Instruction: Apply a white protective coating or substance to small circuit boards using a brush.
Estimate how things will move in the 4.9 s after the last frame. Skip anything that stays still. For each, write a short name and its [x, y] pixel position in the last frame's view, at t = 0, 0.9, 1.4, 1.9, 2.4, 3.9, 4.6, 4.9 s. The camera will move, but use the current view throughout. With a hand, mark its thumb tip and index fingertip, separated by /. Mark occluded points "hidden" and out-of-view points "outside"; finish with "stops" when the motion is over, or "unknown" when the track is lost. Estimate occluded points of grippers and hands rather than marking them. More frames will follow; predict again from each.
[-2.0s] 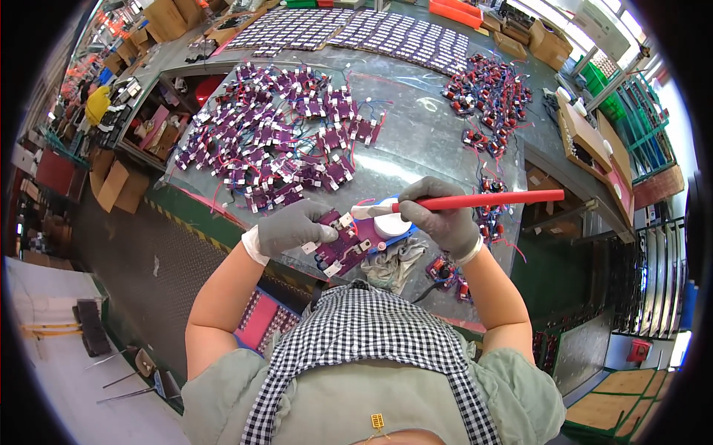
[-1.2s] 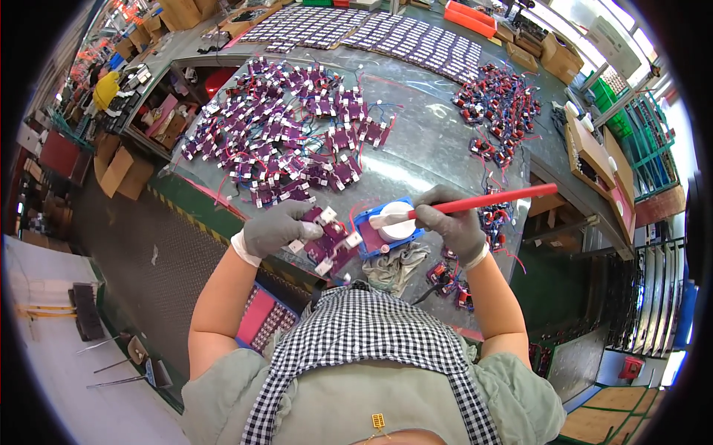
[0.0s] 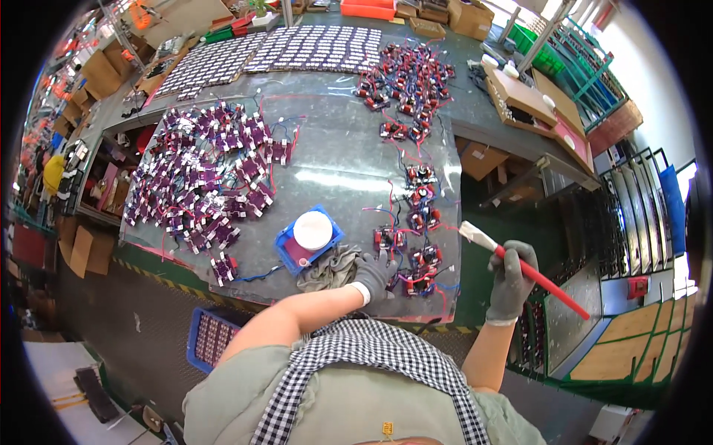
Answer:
red-handled brush: [526, 269] [350, 227] [342, 229] [348, 206] [342, 208] [326, 265] [315, 275] [373, 252]
purple circuit board: [389, 274] [188, 233] [202, 245] [228, 249] [220, 265] [184, 228] [181, 228] [246, 250]
left hand: [391, 292]/[393, 260] [157, 241]/[186, 207] [182, 244]/[213, 222] [212, 227]/[244, 223] [208, 240]/[243, 231] [172, 242]/[198, 202] [172, 231]/[193, 202] [252, 241]/[256, 234]
right hand: [510, 248]/[507, 246] [325, 230]/[322, 227] [315, 227]/[312, 222] [301, 215]/[301, 206] [294, 222]/[292, 216] [268, 249]/[272, 246] [266, 260]/[263, 259] [327, 229]/[329, 228]

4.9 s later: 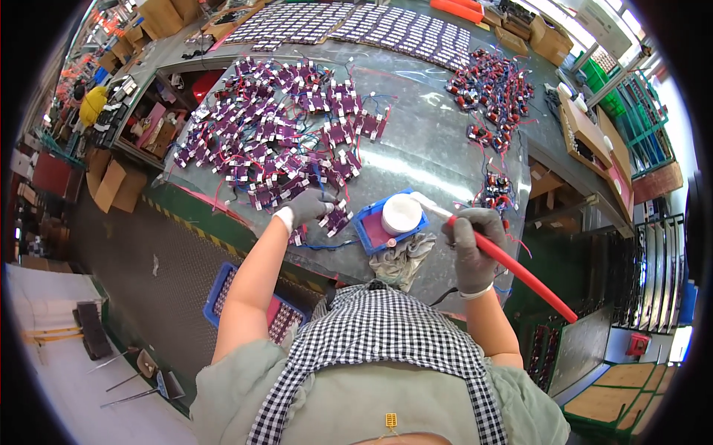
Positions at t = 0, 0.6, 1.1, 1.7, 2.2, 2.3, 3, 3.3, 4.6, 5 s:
red-handled brush: [496, 253] [573, 304] [585, 329] [435, 230] [489, 215] [492, 214] [497, 210] [493, 210] [459, 239] [490, 250]
purple circuit board: [472, 236] [475, 235] [430, 223] [327, 200] [368, 227] [397, 234] [388, 253] [376, 248] [356, 173] [352, 109]
left hand: [332, 209]/[334, 202] [451, 259]/[468, 241] [471, 239]/[465, 222] [270, 195]/[298, 176] [312, 196]/[350, 195] [340, 201]/[375, 201] [329, 211]/[367, 211] [318, 211]/[353, 209] [326, 197]/[307, 175] [351, 121]/[349, 110]
right hand: [457, 221]/[460, 220] [571, 271]/[571, 269] [586, 297]/[586, 296] [413, 221]/[410, 215] [441, 210]/[440, 200] [438, 216]/[436, 205] [442, 228]/[439, 220] [436, 224]/[433, 217] [400, 217]/[406, 213] [444, 223]/[448, 220]

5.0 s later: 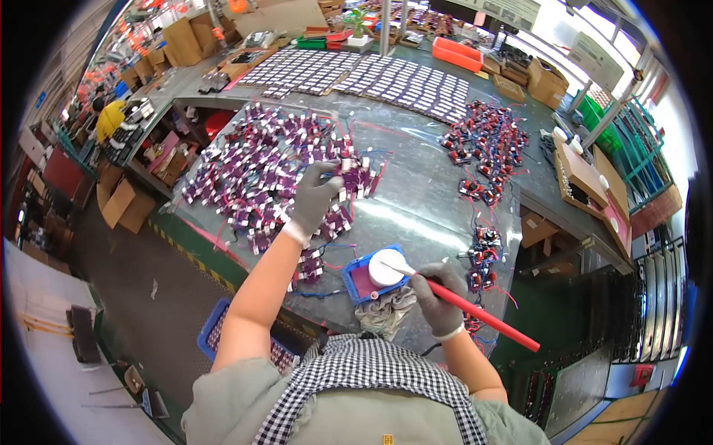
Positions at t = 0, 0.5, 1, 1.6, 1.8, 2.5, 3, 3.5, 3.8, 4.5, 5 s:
red-handled brush: [462, 304] [539, 363] [561, 365] [514, 307] [422, 289] [463, 267] [468, 266] [457, 254] [414, 285] [440, 293] [461, 297]
purple circuit board: [459, 336] [459, 336] [465, 335] [375, 232] [310, 241] [355, 285] [351, 292] [304, 272] [281, 256] [301, 257] [329, 205]
left hand: [339, 180]/[338, 169] [378, 181]/[373, 159] [461, 347]/[465, 340] [376, 245]/[378, 217] [285, 239]/[314, 234] [343, 254]/[363, 265] [336, 263]/[360, 281] [273, 256]/[309, 252] [271, 274]/[277, 240] [290, 294]/[283, 241] [319, 226]/[315, 185]
right hand: [418, 278]/[422, 276] [534, 325]/[539, 326] [558, 334]/[563, 331] [485, 283]/[484, 278] [403, 276]/[398, 271] [423, 266]/[421, 258] [422, 266]/[420, 260] [414, 254]/[413, 249] [396, 269]/[391, 264] [386, 282]/[393, 275] [413, 282]/[418, 279]

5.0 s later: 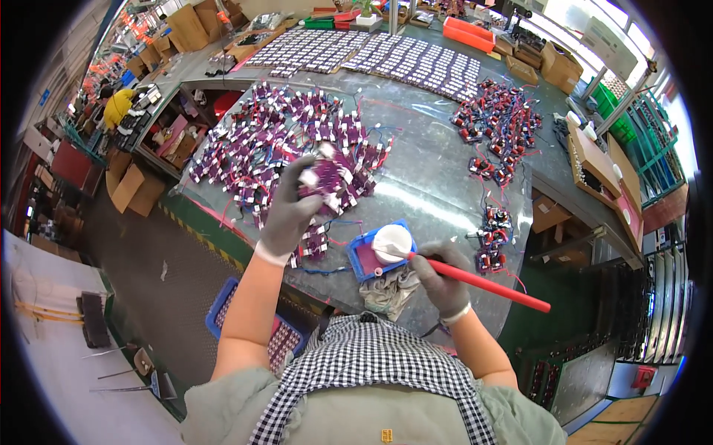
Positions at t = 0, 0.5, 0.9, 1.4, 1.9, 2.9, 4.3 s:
red-handled brush: [466, 277] [536, 335] [558, 337] [544, 424] [579, 424] [637, 271] [571, 144]
small blue tray: [374, 255] [374, 255] [379, 256] [392, 258] [488, 293] [552, 169] [564, 147]
white coating jar: [392, 244] [392, 244] [387, 241] [406, 245] [486, 269] [550, 156] [555, 133]
purple circuit board: [329, 178] [385, 214] [380, 202] [380, 202] [380, 202] hidden hidden
purple circuit board: [453, 319] [453, 319] [453, 319] [453, 319] [453, 319] hidden [467, 250]
left hand: [319, 200]/[315, 159] [382, 203]/[382, 198] [347, 248]/[348, 231] [364, 231]/[360, 223] [433, 272]/[420, 267] [534, 170]/[526, 171] [446, 257]/[441, 257]
right hand: [416, 259]/[421, 256] [521, 302]/[523, 303] [546, 308]/[548, 307] [543, 397]/[546, 398] [583, 402]/[585, 403] [630, 253]/[632, 252] [561, 140]/[560, 137]

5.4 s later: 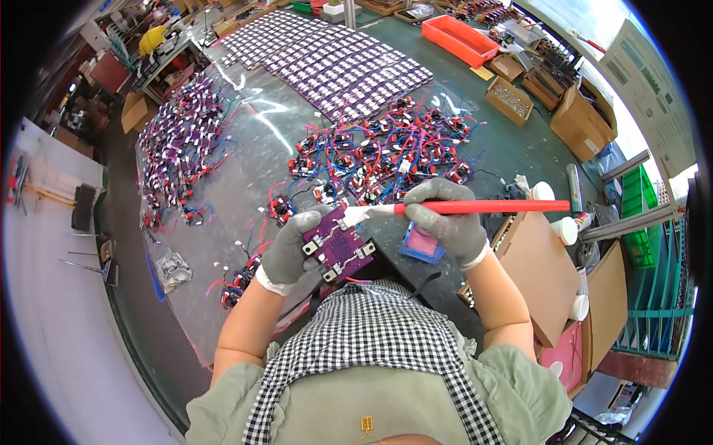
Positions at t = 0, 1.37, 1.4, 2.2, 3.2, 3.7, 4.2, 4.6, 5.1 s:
red-handled brush: [459, 207] [475, 233] [475, 235] [431, 217] [463, 211] [450, 235] [463, 189] [432, 167] [426, 164]
purple circuit board: [338, 241] [364, 189] [367, 189] [332, 153] hidden hidden hidden hidden hidden
purple circuit board: [281, 209] [281, 209] [281, 209] [281, 209] [287, 206] [245, 188] [296, 190] [315, 218] [300, 208]
left hand: [311, 215]/[339, 214] [343, 214]/[348, 172] [346, 216]/[351, 172] [320, 182]/[321, 153] [293, 236]/[294, 210] [253, 196]/[244, 184] [261, 183]/[296, 167] [279, 196]/[318, 193] [260, 187]/[305, 182]
right hand: [411, 212]/[409, 203] [434, 214]/[441, 209] [432, 216]/[440, 211] [391, 211]/[399, 203] [445, 184]/[446, 179] [443, 221]/[444, 216] [430, 182]/[430, 172] [382, 172]/[379, 166] [382, 171]/[379, 166]

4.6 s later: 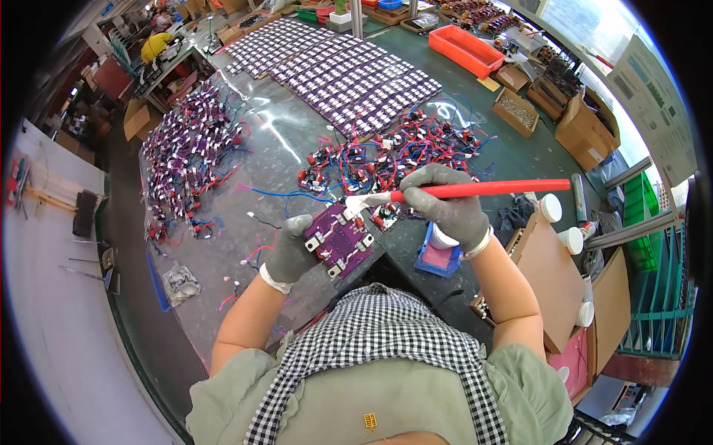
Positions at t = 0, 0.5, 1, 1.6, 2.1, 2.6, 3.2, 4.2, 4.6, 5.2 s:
red-handled brush: [458, 190] [452, 187] [498, 215] [481, 236] [504, 234] [468, 246] [473, 252] [375, 236] [389, 221] [502, 220]
purple circuit board: [339, 239] [322, 229] [327, 214] [360, 217] [353, 207] [343, 208] [361, 181] [283, 171] [238, 187] hidden
left hand: [302, 217]/[339, 213] [281, 208]/[327, 201] [286, 209]/[326, 191] [320, 202]/[360, 194] [313, 206]/[350, 191] [304, 206]/[338, 190] [335, 198]/[356, 166] [263, 194]/[286, 165] [233, 188]/[237, 181] [306, 238]/[289, 222]
right hand: [409, 195]/[406, 189] [409, 194]/[406, 189] [465, 203]/[465, 198] [451, 228]/[453, 216] [481, 216]/[481, 212] [453, 230]/[454, 225] [440, 225]/[448, 222] [341, 225]/[338, 217] [360, 209]/[359, 202] [475, 209]/[475, 205]

